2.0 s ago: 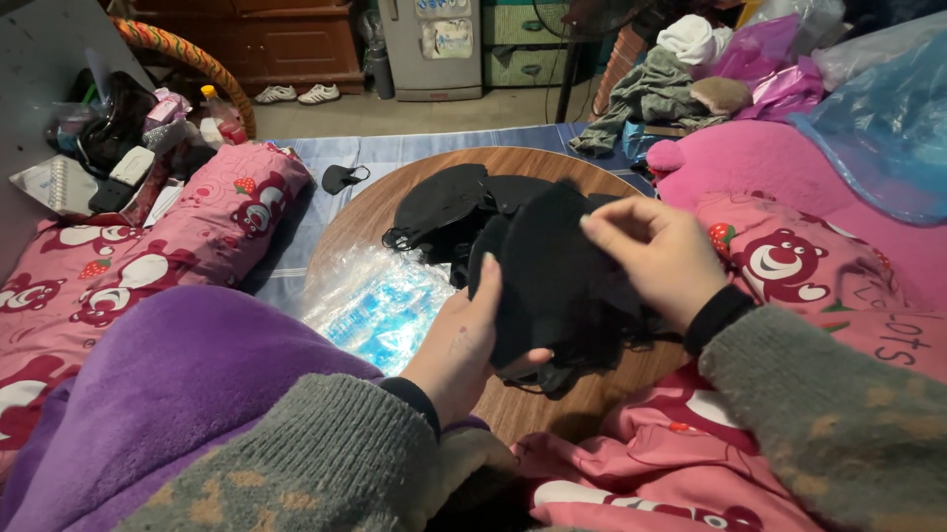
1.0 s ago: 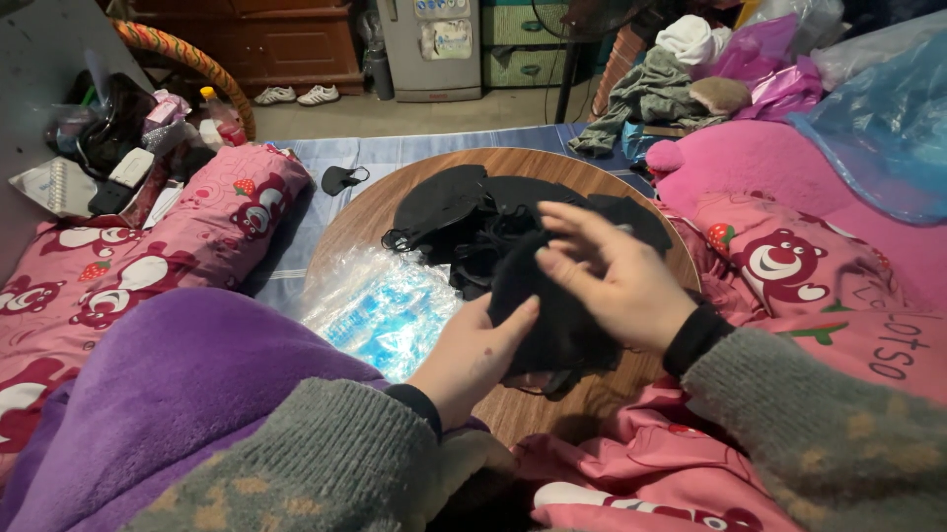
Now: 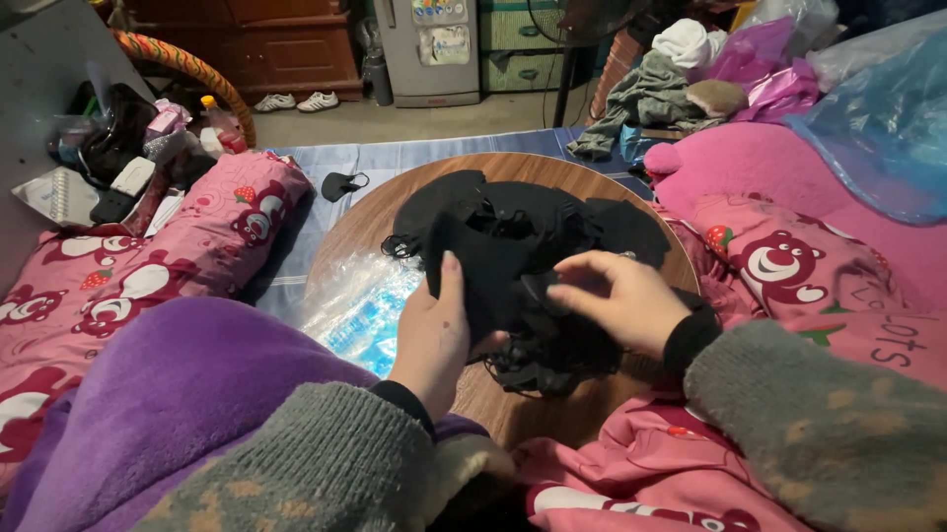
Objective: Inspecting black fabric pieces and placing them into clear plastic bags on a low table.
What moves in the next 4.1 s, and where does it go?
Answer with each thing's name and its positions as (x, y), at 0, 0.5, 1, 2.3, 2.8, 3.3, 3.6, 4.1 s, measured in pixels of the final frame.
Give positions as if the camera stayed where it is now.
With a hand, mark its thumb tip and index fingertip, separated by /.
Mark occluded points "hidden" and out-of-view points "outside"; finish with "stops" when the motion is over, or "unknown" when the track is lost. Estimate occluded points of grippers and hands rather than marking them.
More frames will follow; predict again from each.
stack of black fabric masks: (482, 281) (468, 281) (492, 299) (502, 309) (537, 314) (535, 320) (533, 325) (522, 307)
black fabric mask: (550, 296) (553, 300) (592, 268) (541, 298) (543, 311) hidden hidden hidden
left hand: (453, 244)/(474, 273) (444, 246)/(469, 275) (461, 261)/(481, 292) (467, 215)/(516, 278) (548, 274)/(548, 306) (547, 307)/(541, 331) (547, 307)/(543, 335) (496, 263)/(495, 312)
right hand: (555, 291)/(557, 268) (567, 291)/(561, 278) (619, 216)/(618, 181) (557, 254)/(555, 250) (553, 266)/(549, 266) (533, 272)/(533, 252) (518, 289)/(511, 225) (541, 318)/(534, 266)

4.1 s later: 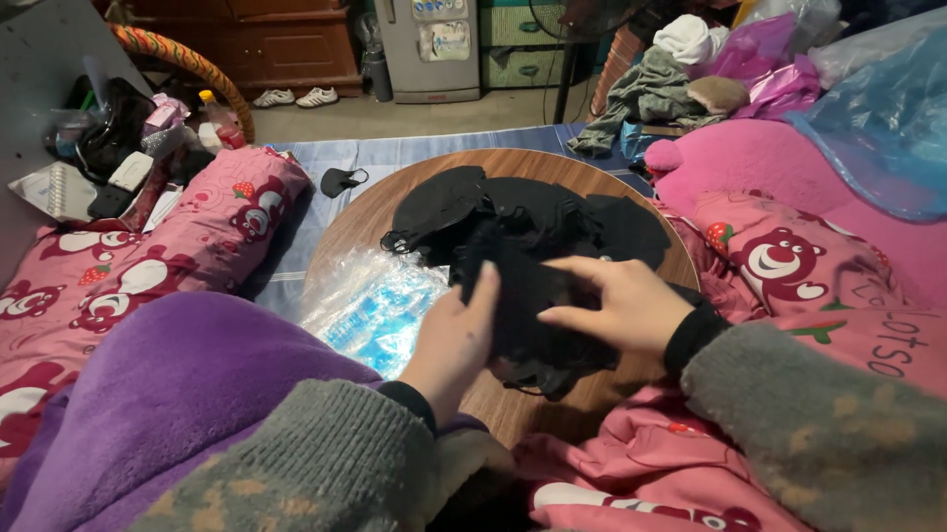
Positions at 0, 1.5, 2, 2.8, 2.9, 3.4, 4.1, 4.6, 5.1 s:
stack of black fabric masks: (521, 303) (487, 288) (500, 291) (493, 283) (493, 284) (540, 310) (538, 315) (517, 295) (474, 282)
black fabric mask: hidden (566, 281) (588, 265) (556, 289) (563, 286) (546, 307) hidden hidden hidden
left hand: (495, 258)/(494, 308) (471, 273)/(478, 284) (494, 275)/(502, 291) (526, 281)/(526, 292) (525, 275)/(533, 291) (549, 277)/(548, 311) (541, 286)/(542, 317) (511, 261)/(511, 290) (454, 258)/(462, 273)
right hand: (540, 314)/(533, 262) (587, 262)/(575, 235) (595, 224)/(582, 212) (567, 256)/(560, 247) (572, 249)/(570, 238) (549, 261)/(552, 262) (534, 261)/(529, 248) (536, 305)/(536, 249) (602, 301)/(619, 265)

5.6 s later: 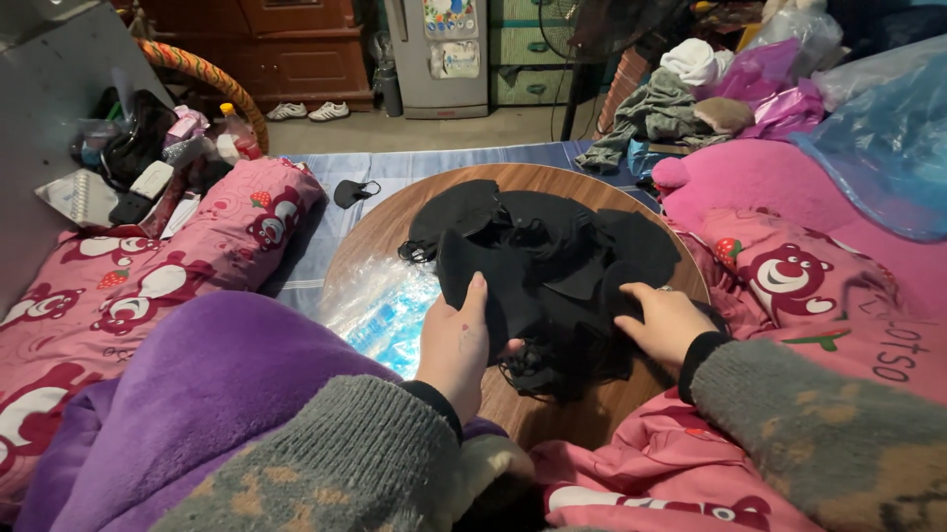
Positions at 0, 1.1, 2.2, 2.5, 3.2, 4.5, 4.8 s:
stack of black fabric masks: (494, 291) (490, 281) (545, 315) (554, 319) (550, 319) (496, 295) (503, 296)
black fabric mask: (627, 296) (540, 280) (551, 310) hidden hidden hidden hidden
left hand: (478, 268)/(482, 287) (504, 254)/(520, 291) (480, 245)/(518, 295) (553, 245)/(556, 291) (562, 283)/(562, 314) (476, 260)/(487, 289) (489, 263)/(497, 293)
right hand: (619, 318)/(623, 287) (548, 305)/(533, 304) (556, 270)/(550, 250) (556, 274)/(551, 253) (551, 268)/(544, 257) (626, 341)/(647, 299) (625, 345)/(642, 306)

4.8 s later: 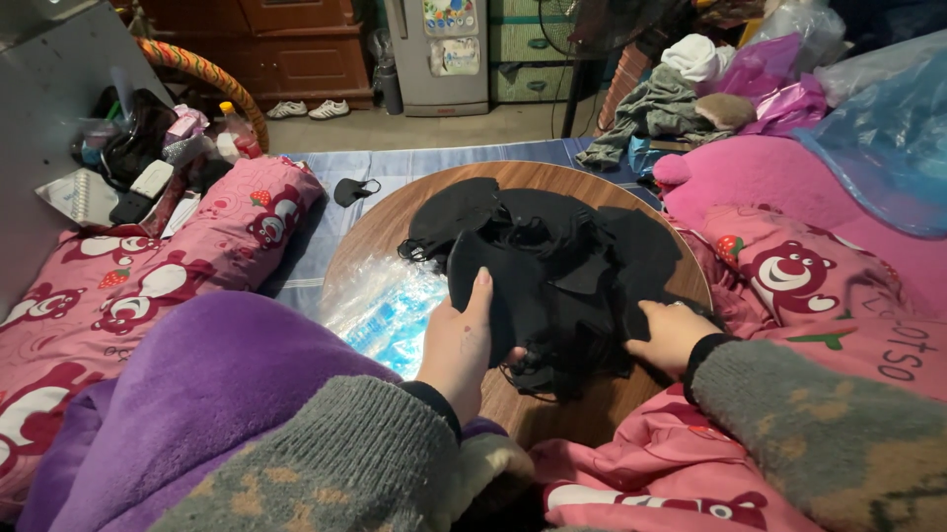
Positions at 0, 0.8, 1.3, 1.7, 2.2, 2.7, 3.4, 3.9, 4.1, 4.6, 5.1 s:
stack of black fabric masks: (503, 296) (512, 304) (496, 297) (497, 290) (506, 292) (510, 290) (520, 304) (544, 307) (548, 306) (555, 311) (550, 318)
black fabric mask: (648, 313) (643, 296) (540, 293) (557, 280) (574, 291) (584, 273) (565, 296) (556, 299) (557, 302) hidden hidden
left hand: (489, 263)/(497, 292) (502, 273)/(507, 300) (508, 260)/(514, 299) (533, 289)/(523, 309) (549, 280)/(533, 295) (538, 280)/(541, 290) (503, 252)/(565, 297) (472, 240)/(563, 289) (479, 243)/(566, 291) (557, 283)/(568, 307) (570, 295)/(560, 323)
right hand: (626, 343)/(644, 304) (652, 276)/(659, 282) (553, 290)/(563, 299) (535, 331)/(542, 323) (573, 273)/(577, 256) (601, 242)/(615, 233) (571, 264)/(568, 240) (568, 266)/(565, 242) (566, 269)/(564, 245) (563, 272)/(562, 251) (560, 272)/(547, 231)

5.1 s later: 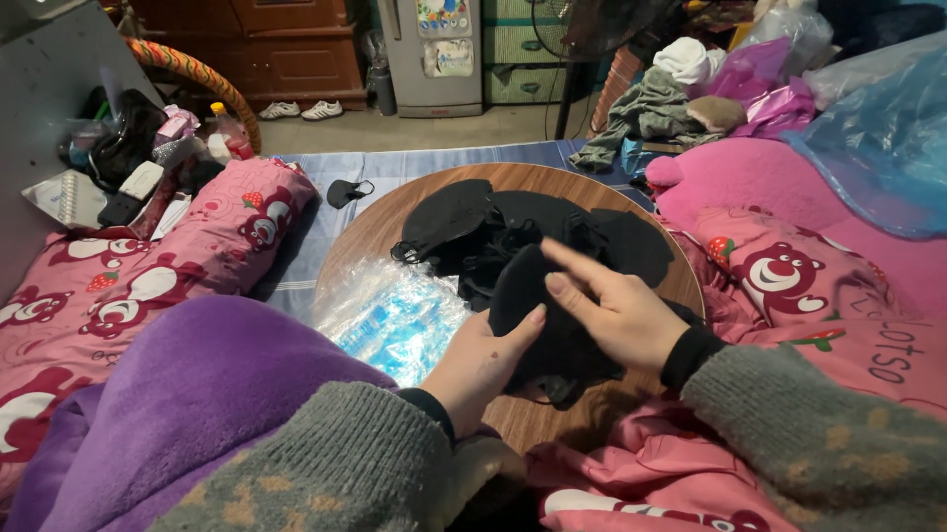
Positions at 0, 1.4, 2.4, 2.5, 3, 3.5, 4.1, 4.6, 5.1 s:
stack of black fabric masks: (542, 322) (507, 295) (526, 306) (526, 307) (520, 304) (524, 308) (494, 306) (488, 298) (518, 318)
black fabric mask: hidden hidden (630, 312) (631, 312) (631, 306) (634, 299) (533, 306) (529, 294) (556, 314)
left hand: (561, 300)/(551, 327) (504, 262)/(503, 301) (526, 275)/(521, 314) (526, 275)/(519, 313) (524, 275)/(517, 315) (528, 272)/(522, 313) (501, 265)/(523, 318) (526, 267)/(534, 306) (543, 273)/(546, 315)
right hand: (551, 276)/(539, 235) (617, 306)/(637, 276) (618, 346)/(626, 305) (618, 345)/(624, 307) (634, 331)/(625, 312) (643, 269)/(650, 259) (545, 285)/(564, 290) (540, 299)/(528, 283) (562, 272)/(568, 261)

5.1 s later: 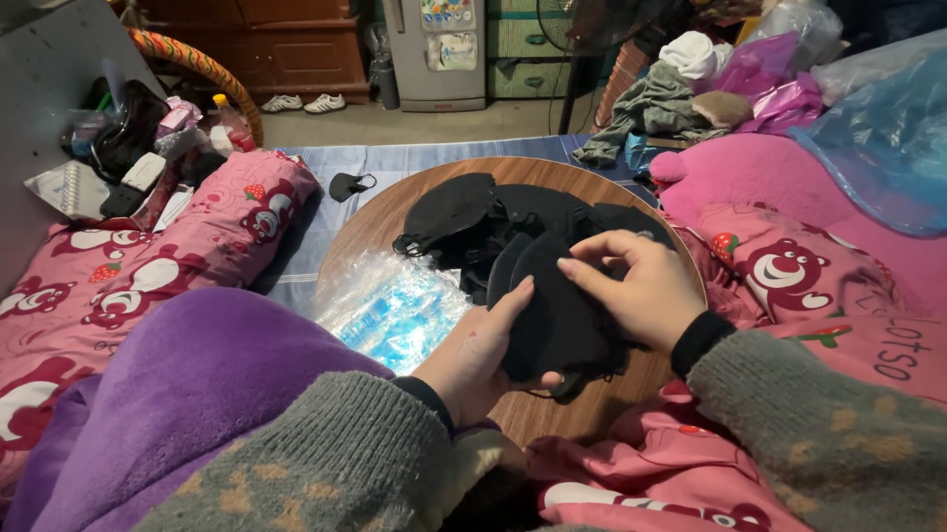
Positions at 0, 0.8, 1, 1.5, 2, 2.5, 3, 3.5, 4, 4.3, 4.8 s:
stack of black fabric masks: (521, 310) (548, 312) (548, 315) (554, 335) (544, 319) (504, 290) (504, 293) (522, 302) (534, 312) (537, 312) (595, 319)
left hand: (547, 265)/(549, 308) (568, 297)/(563, 319) (569, 301)/(564, 325) (569, 307)/(557, 344) (565, 291)/(551, 331) (494, 256)/(495, 292) (504, 262)/(507, 304) (531, 263)/(531, 305) (550, 277)/(542, 320) (547, 288)/(546, 330) (538, 355)/(572, 274)
right hand: (566, 265)/(572, 254) (556, 264)/(566, 249) (564, 239)/(557, 228) (537, 267)/(526, 219) (538, 298)/(545, 235) (593, 278)/(604, 266) (625, 344)/(649, 321) (622, 351)/(642, 332) (619, 348)/(634, 324) (619, 345)/(636, 321) (621, 336)/(636, 326)

